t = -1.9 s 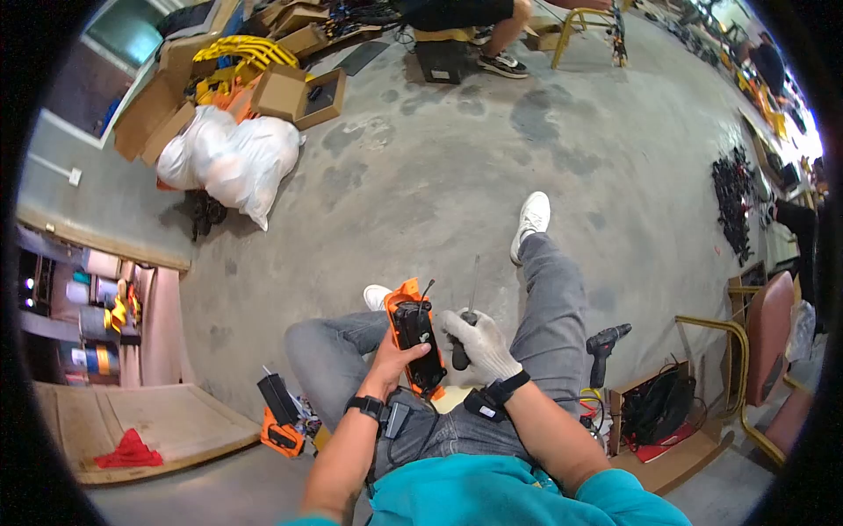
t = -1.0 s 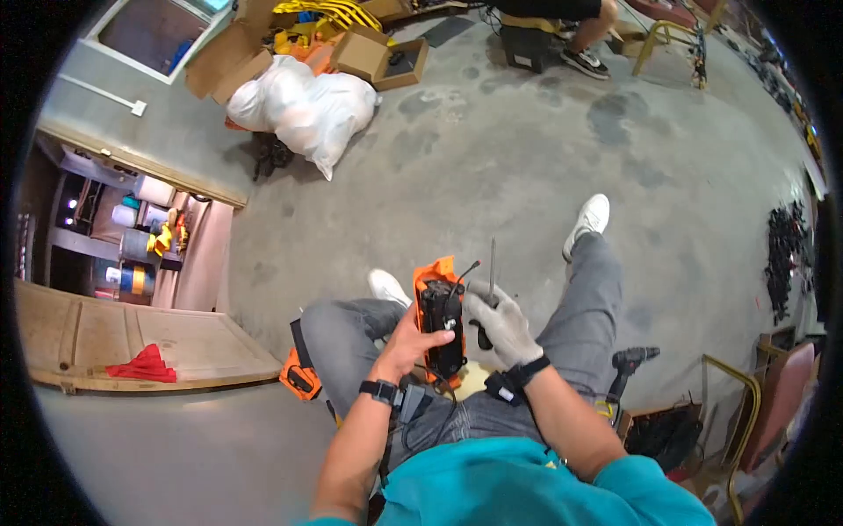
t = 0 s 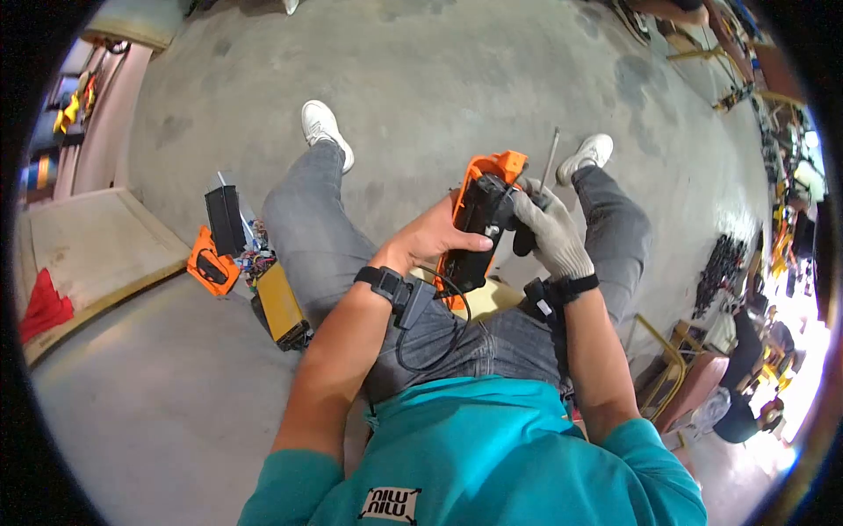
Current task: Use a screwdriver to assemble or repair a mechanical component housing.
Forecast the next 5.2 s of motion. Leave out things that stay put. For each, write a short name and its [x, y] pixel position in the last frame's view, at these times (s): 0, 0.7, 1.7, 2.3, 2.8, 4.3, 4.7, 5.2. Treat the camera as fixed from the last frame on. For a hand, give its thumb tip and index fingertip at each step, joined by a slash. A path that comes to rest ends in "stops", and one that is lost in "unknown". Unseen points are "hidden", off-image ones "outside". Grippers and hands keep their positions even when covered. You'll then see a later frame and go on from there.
orange housing with black module and cable: [478, 229] [483, 229] [376, 149] [391, 159] [394, 160] [424, 195] [433, 198] [434, 205]
screwdriver with black and red handle: [539, 197] [546, 202] [503, 234] [498, 216] [518, 217] [529, 229] [538, 244] [543, 250]
left hand: [489, 246]/[495, 200] [488, 256]/[491, 207] [369, 147]/[371, 136] [390, 159]/[387, 152] [393, 165]/[393, 157] [415, 190]/[436, 172] [414, 197]/[453, 164] [419, 217]/[463, 178]
right hand: [512, 192]/[505, 187] [528, 196]/[511, 187] [488, 224]/[491, 228] [491, 221]/[495, 220] [514, 219]/[516, 222] [540, 250]/[530, 233] [554, 261]/[538, 247] [558, 268]/[542, 255]

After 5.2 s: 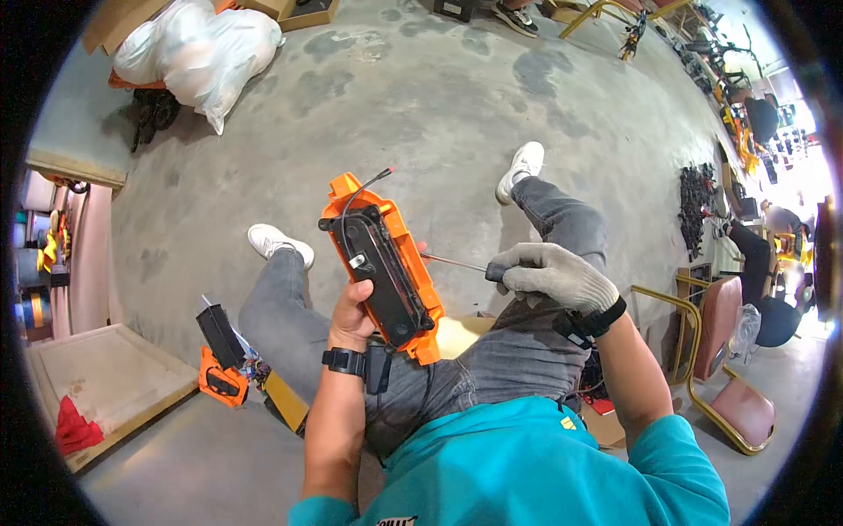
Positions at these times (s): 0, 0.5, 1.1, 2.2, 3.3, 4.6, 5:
orange housing with black module and cable: [382, 270] [380, 271] hidden [395, 277] [395, 276] [365, 266] [366, 266]
screwdriver with black and red handle: [490, 271] [505, 237] [442, 226] [443, 234] [445, 231] [472, 261] [472, 260]
right hand: [507, 280]/[493, 275] [502, 264]/[496, 252] [436, 242]/[426, 248] [439, 254]/[432, 254] [432, 264]/[437, 258] [500, 290]/[494, 256] [499, 288]/[493, 255]

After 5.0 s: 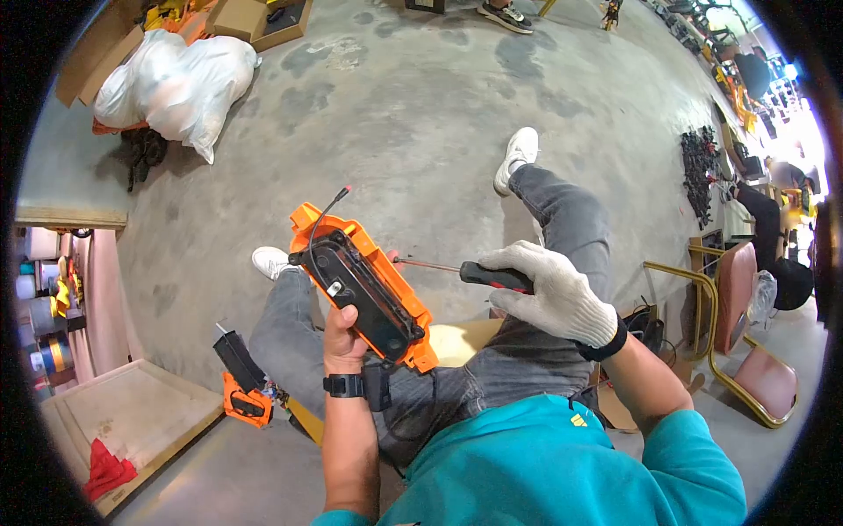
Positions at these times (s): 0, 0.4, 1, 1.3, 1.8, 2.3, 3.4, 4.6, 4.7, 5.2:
orange housing with black module and cable: [362, 288] [366, 288] [371, 287] [374, 287] [377, 287] [377, 286] [362, 274] [388, 280] [383, 280] [380, 281]
screwdriver with black and red handle: [468, 271] [467, 269] [468, 264] [466, 262] [459, 259] [457, 263] [519, 193] [416, 251] [412, 252] [425, 245]
right hand: [498, 296]/[488, 263] [497, 294]/[486, 262] [496, 289]/[485, 258] [498, 276]/[494, 242] [488, 276]/[481, 237] [486, 275]/[482, 238] [563, 210]/[551, 203] [411, 292]/[409, 266] [411, 293]/[410, 266] [413, 284]/[415, 262]

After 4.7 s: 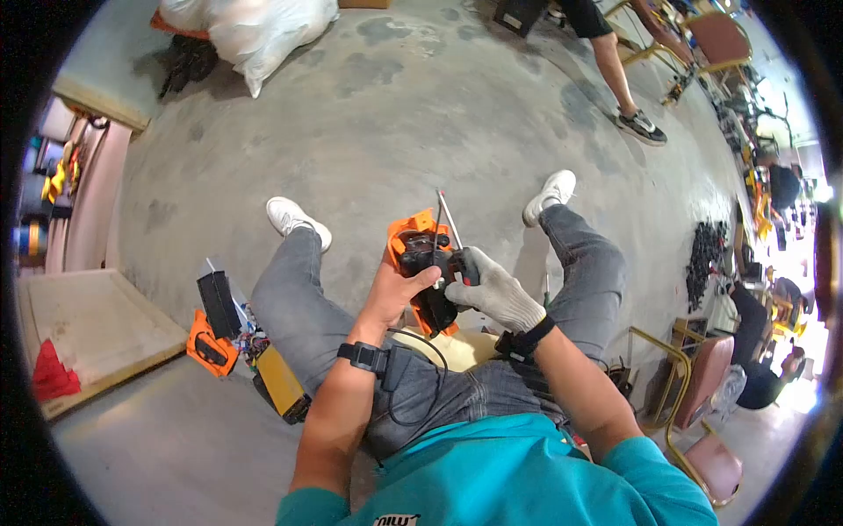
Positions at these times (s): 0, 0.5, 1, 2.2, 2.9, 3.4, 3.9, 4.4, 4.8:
orange housing with black module and cable: [425, 271] [422, 270] [422, 270] [418, 279] [436, 262] [431, 260] [447, 244] stops
screwdriver with black and red handle: [462, 254] [473, 251] [649, 234] [563, 243] [619, 289] [509, 267] [489, 252] [485, 251] [498, 255]
left hand: [440, 271]/[429, 235] [437, 265]/[427, 243] [424, 251]/[414, 234] [418, 258]/[401, 250] [449, 256]/[425, 228] [453, 261]/[416, 234] [462, 272]/[422, 208] [466, 274]/[430, 215] [465, 275]/[433, 217]
right hand: [451, 292]/[453, 266] [454, 284]/[456, 264] [655, 230]/[641, 223] [556, 242]/[557, 246] [612, 275]/[611, 274] [492, 275]/[494, 253] [467, 268]/[469, 246] [465, 271]/[466, 247] [461, 274]/[467, 254]

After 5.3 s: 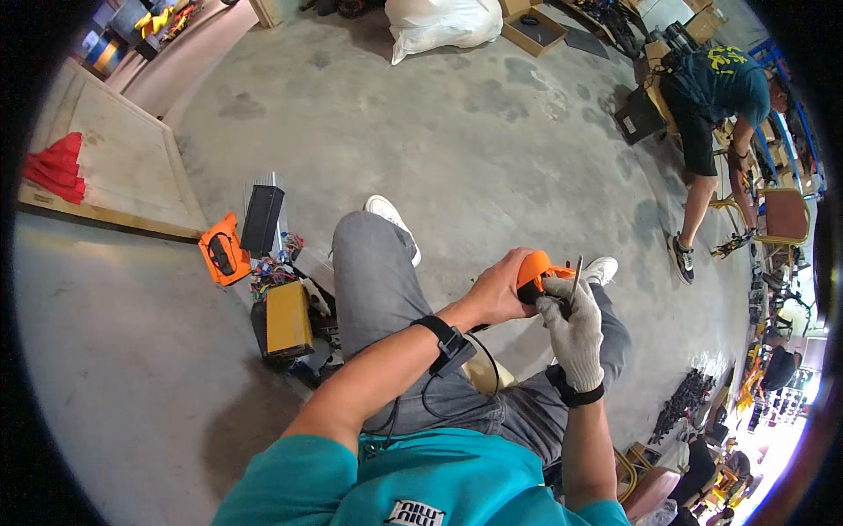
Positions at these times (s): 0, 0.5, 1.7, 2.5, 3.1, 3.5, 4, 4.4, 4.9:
orange housing with black module and cable: [532, 280] [533, 283] [507, 279] [499, 266] stops
screwdriver with black and red handle: [572, 299] [570, 302] [609, 315] [577, 331] [558, 326] [558, 326] [559, 327] [565, 322] [565, 323]
left hand: [537, 308]/[533, 252] [532, 315]/[532, 252] [528, 283]/[511, 242] [521, 265]/[497, 230] [520, 268]/[496, 233] [521, 268]/[498, 234] [519, 268]/[496, 232] [521, 269]/[498, 234] [516, 273]/[493, 241]
right hand: [541, 304]/[546, 287] [539, 303]/[541, 290] [614, 297]/[609, 284] [575, 363]/[588, 335] [562, 361]/[576, 336] [560, 361]/[574, 335] [568, 363]/[588, 336] [579, 358]/[609, 329] [578, 356]/[604, 334]

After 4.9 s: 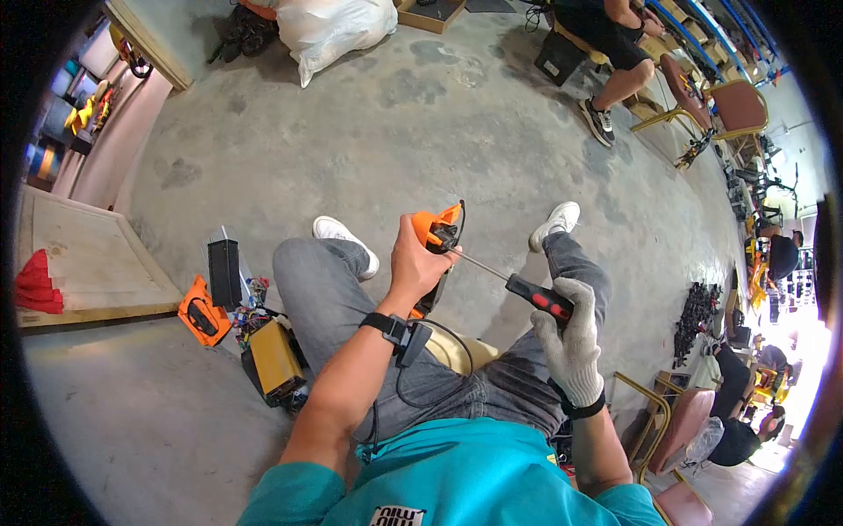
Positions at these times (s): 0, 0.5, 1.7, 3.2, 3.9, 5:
left hand: [455, 247]/[422, 225] [456, 247]/[423, 221] [448, 239]/[411, 206] [450, 242]/[415, 213] [458, 240]/[424, 221] [459, 248]/[428, 222]
right hand: [539, 312]/[559, 282] [535, 322]/[536, 288] [531, 330]/[530, 285] [529, 306]/[527, 284] [525, 321]/[512, 285] [528, 327]/[522, 289]

